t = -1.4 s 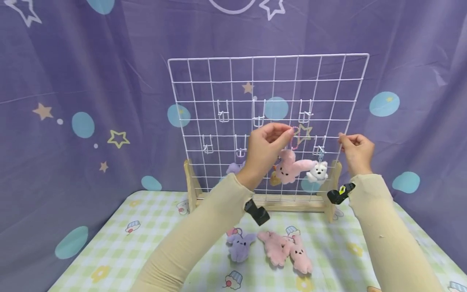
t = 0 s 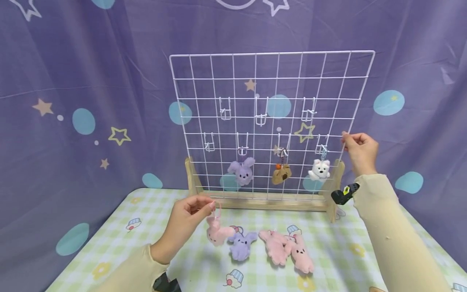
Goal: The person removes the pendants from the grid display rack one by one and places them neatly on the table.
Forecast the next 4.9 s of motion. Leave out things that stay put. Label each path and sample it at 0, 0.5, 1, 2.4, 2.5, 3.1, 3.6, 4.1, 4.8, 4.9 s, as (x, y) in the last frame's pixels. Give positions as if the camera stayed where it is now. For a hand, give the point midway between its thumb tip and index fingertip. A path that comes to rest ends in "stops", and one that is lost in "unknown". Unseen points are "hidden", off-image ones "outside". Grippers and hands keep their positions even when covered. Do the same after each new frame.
pink plush bunny keychain: (217, 232) (214, 250) (214, 252) (218, 247) (218, 247) (216, 245) (216, 238) stops
left hand: (209, 204) (205, 224) (205, 225) (218, 218) (219, 218) (217, 215) (212, 214) (212, 199) (224, 168) (224, 165)

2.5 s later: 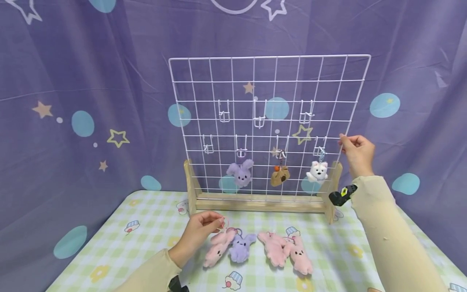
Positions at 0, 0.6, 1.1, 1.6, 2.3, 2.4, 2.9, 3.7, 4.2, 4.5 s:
purple plush bunny keychain: (242, 174) (242, 174) (242, 174) (242, 174) (242, 174) (242, 174) (242, 174) (240, 176) (242, 197) (237, 218)
left hand: (218, 220) (216, 217) (211, 216) (211, 201) (223, 170) (223, 167) (231, 155) (231, 152) (232, 172) (228, 192)

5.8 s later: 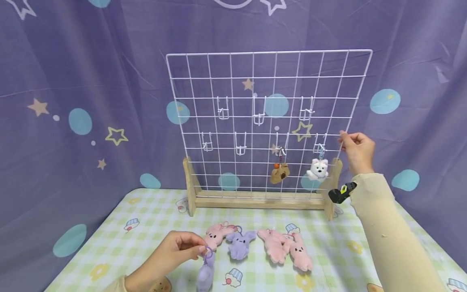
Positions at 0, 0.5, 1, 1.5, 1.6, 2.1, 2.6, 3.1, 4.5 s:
purple plush bunny keychain: (206, 275) (215, 270) (217, 268) (219, 273) stops
left hand: (200, 247) (209, 244) (210, 241) (212, 233) (213, 230) (238, 210) (256, 185) (268, 164) (275, 156)

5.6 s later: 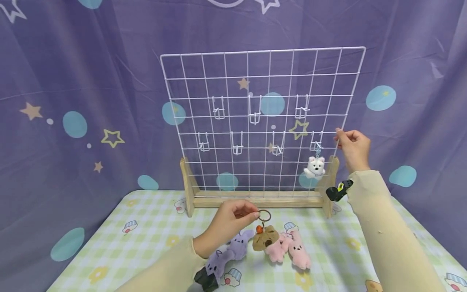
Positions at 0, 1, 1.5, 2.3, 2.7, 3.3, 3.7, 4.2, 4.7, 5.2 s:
brown plush capybara keychain: (266, 238) (247, 285) (247, 282) (249, 276) stops
left hand: (254, 214) (237, 264) (243, 256) (244, 245) (248, 240) (273, 209) (289, 184) (301, 164) (308, 158) (311, 152)

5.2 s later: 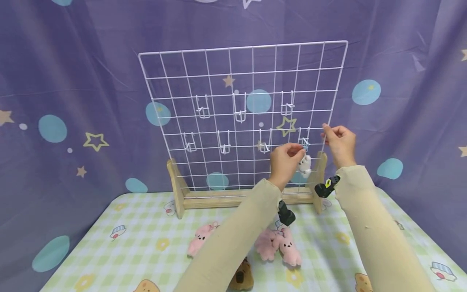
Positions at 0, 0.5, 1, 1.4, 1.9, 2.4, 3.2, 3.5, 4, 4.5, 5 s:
white plush bear keychain: (305, 165) (306, 165) (306, 167) (307, 167) (303, 189) (285, 229) (264, 290) (267, 288) (272, 286) (277, 284) (279, 278)
left hand: (299, 149) (302, 147) (302, 149) (303, 149) (299, 173) (281, 214) (260, 278) (260, 283) (267, 282) (271, 270) (271, 263)

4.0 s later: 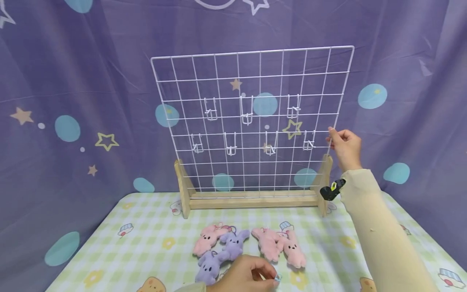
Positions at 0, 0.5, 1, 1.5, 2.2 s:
white plush bear keychain: (277, 287) (281, 285) (284, 279) (280, 277) (280, 275)
left hand: (272, 282) (276, 271) (276, 264) (272, 261) (273, 256)

